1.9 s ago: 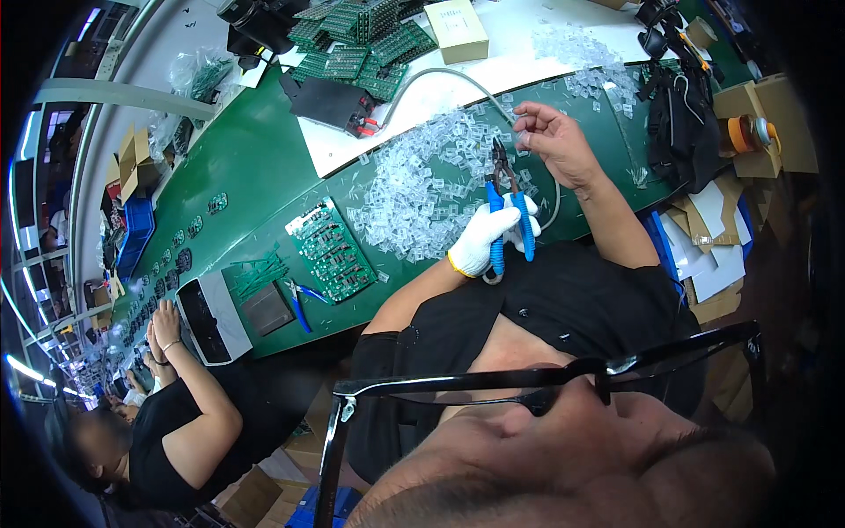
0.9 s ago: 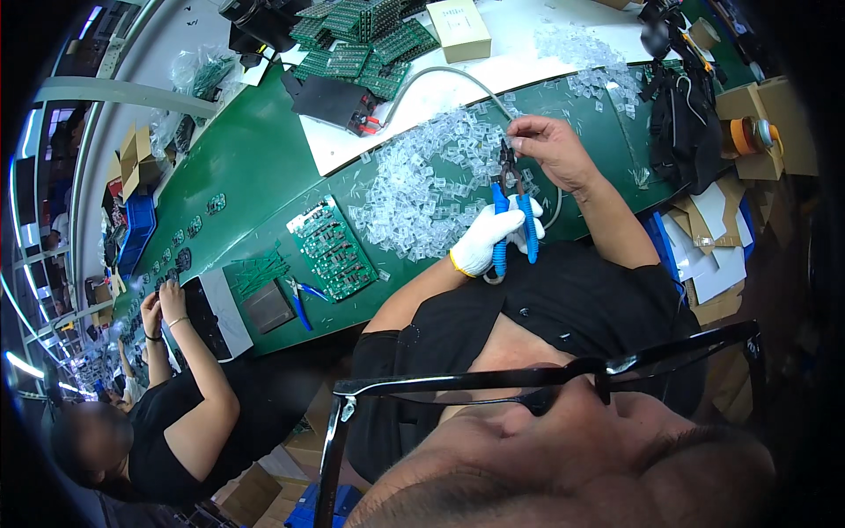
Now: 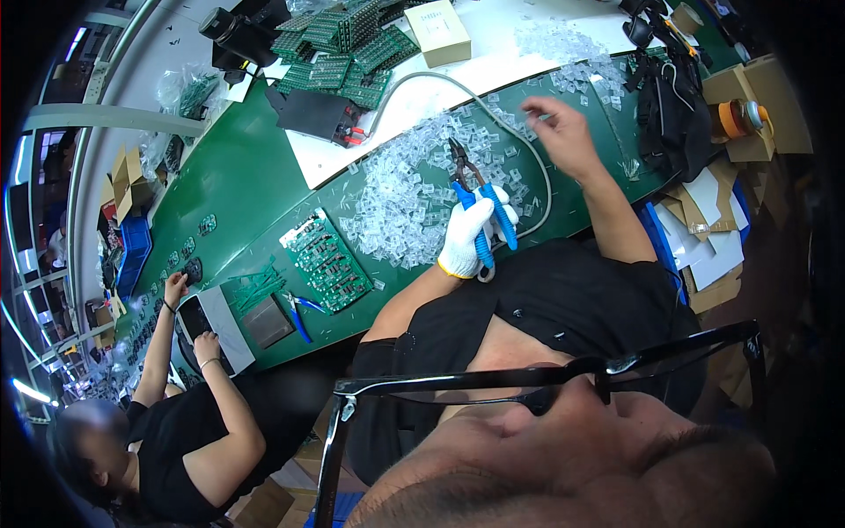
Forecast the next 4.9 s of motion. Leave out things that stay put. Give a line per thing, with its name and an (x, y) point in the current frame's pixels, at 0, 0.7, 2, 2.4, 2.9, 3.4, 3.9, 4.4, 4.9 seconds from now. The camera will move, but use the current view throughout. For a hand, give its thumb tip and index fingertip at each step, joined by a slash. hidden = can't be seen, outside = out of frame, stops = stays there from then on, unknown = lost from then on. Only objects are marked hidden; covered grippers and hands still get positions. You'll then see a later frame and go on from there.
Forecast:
small clear plastic piece: hidden hidden (516, 114) (500, 122) (499, 121) hidden hidden hidden hidden
right hand: (531, 126)/(521, 108) (528, 127)/(522, 119) (516, 119)/(509, 104) (504, 121)/(498, 108) (504, 118)/(495, 112) (509, 116)/(506, 95) (510, 130)/(498, 93) (515, 122)/(502, 89) (494, 123)/(477, 96)

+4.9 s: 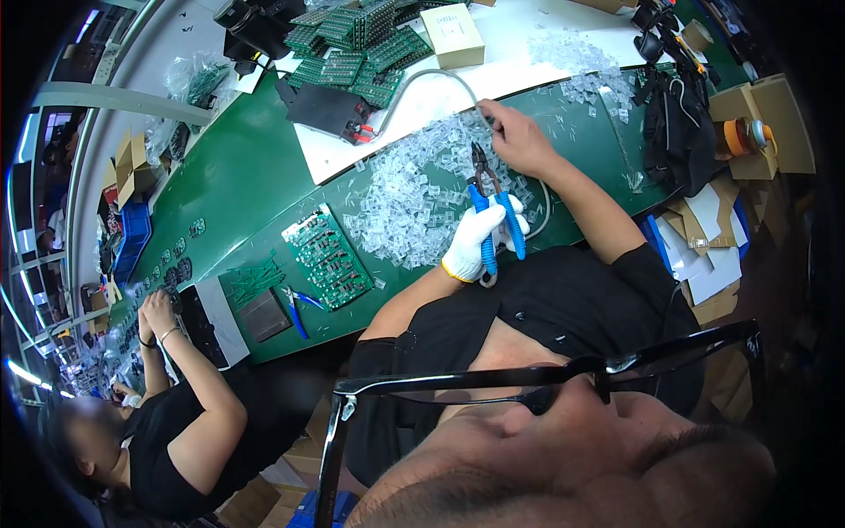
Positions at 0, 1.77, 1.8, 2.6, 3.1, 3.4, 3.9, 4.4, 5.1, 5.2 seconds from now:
blue-handled corded cutting pliers: (488, 193) (434, 168) (436, 177) (390, 165) (409, 259) (369, 198) (502, 180) (519, 187) (477, 161) (478, 166)
left hand: (494, 206)/(516, 205) (463, 194)/(477, 160) (465, 207)/(477, 171) (402, 195)/(417, 154) (427, 299)/(434, 248) (395, 225)/(393, 193) (501, 217)/(525, 176) (519, 199)/(546, 196) (476, 170)/(508, 161) (472, 173)/(507, 167)
right hand: (501, 130)/(485, 103) (501, 164)/(497, 149) (500, 168)/(496, 152) (500, 185)/(497, 175) (491, 216)/(486, 209) (460, 207)/(450, 201) (564, 177)/(560, 165) (574, 97)/(566, 88) (507, 103)/(497, 91) (503, 111)/(495, 100)

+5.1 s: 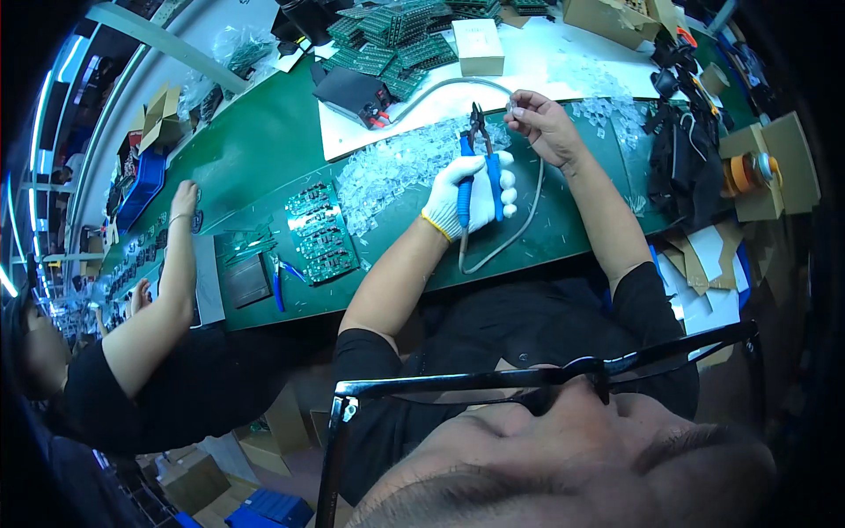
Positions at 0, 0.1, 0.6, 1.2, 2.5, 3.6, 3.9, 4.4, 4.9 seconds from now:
blue-handled corded cutting pliers: (479, 153) (479, 159) (493, 161) (495, 169) (497, 171) (493, 169) (494, 169) (499, 174) (499, 178)
small clear plastic piece: (511, 107) (508, 115) (507, 127) (506, 130) (507, 135) hidden hidden hidden hidden
small clear plastic piece: hidden hidden hidden hidden hidden hidden (543, 109) (511, 133) (509, 136)
left hand: (476, 160)/(509, 160) (472, 163)/(508, 165) (483, 173)/(521, 180) (493, 183)/(521, 186) (502, 185)/(520, 190) (492, 178)/(516, 185) (494, 181)/(520, 188) (496, 184)/(524, 192) (510, 191)/(517, 196)
right hand: (517, 110)/(510, 99) (513, 117)/(507, 107) (516, 125)/(508, 118) (511, 129)/(506, 126) (512, 131)/(510, 128) (569, 115)/(567, 112) (546, 111)/(544, 107) (519, 131)/(514, 126) (514, 135)/(511, 132)

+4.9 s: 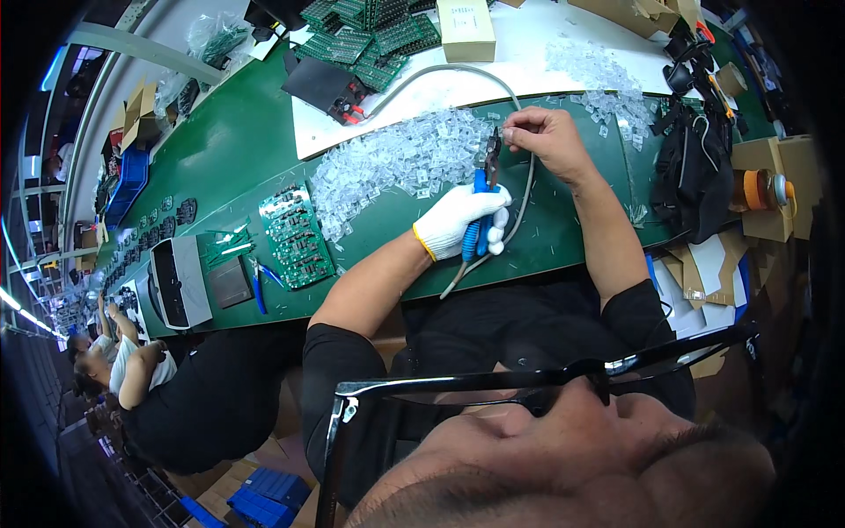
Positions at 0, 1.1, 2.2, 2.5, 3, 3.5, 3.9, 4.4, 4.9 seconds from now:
small clear plastic piece: hidden (576, 98) (505, 123) (499, 128) (498, 131) hidden hidden hidden hidden
small clear plastic piece: hidden hidden hidden hidden hidden hidden (574, 98) (537, 98) (512, 123)
left hand: (499, 199)/(508, 202) (478, 184)/(510, 191) (480, 186)/(513, 196) (483, 191)/(515, 198) (494, 195)/(505, 203) (474, 181)/(507, 191) (476, 182)/(508, 191) (477, 184)/(511, 195) (483, 187)/(515, 200)
right hand: (507, 133)/(504, 129) (577, 101)/(575, 91) (509, 122)/(502, 117) (504, 125)/(499, 120) (500, 129)/(498, 127) (565, 100)/(569, 80) (574, 102)/(576, 93) (537, 101)/(533, 92) (516, 122)/(508, 108)

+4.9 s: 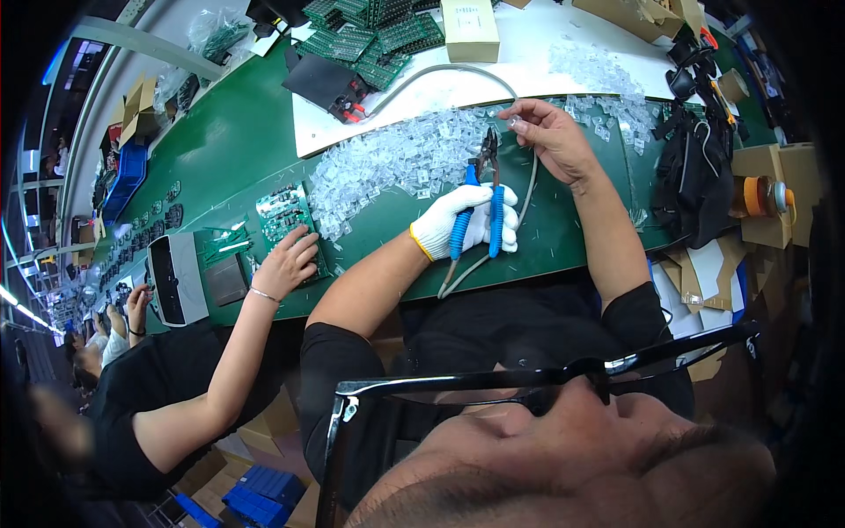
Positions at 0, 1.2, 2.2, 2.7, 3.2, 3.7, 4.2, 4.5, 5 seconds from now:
small clear plastic piece: (515, 124) (503, 138) hidden hidden hidden hidden hidden hidden hidden
small clear plastic piece: hidden hidden hidden hidden (515, 123) (501, 137) hidden hidden hidden
right hand: (518, 124)/(510, 110) (506, 145)/(506, 131) (510, 138)/(510, 120) (566, 108)/(564, 102) (515, 128)/(512, 114) (506, 140)/(505, 128) (508, 133)/(505, 122) (565, 105)/(564, 92) (564, 107)/(562, 100)

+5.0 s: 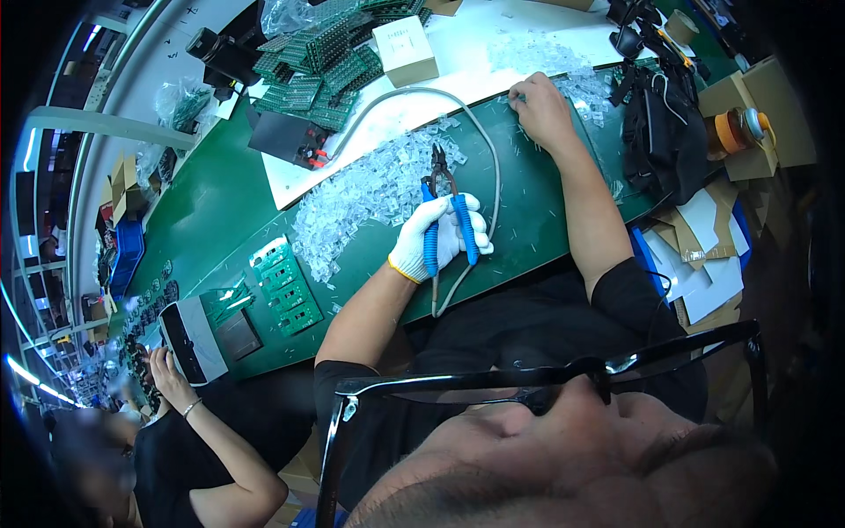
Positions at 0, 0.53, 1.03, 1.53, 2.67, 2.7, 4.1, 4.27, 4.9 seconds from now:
small clear plastic piece: (518, 99) (464, 138) (459, 147) (461, 143) hidden hidden hidden hidden hidden
left hand: (435, 200)/(476, 203) (448, 201)/(487, 208) (459, 205)/(483, 213) (441, 197)/(480, 201) (443, 200)/(484, 206) unknown
right hand: (515, 101)/(512, 95) (467, 138)/(460, 129) (463, 149)/(455, 128) (463, 144)/(454, 125) (464, 139)/(456, 127) (464, 137)/(457, 126) (459, 144)/(460, 145) (459, 143)/(459, 144) (493, 112)/(487, 100)

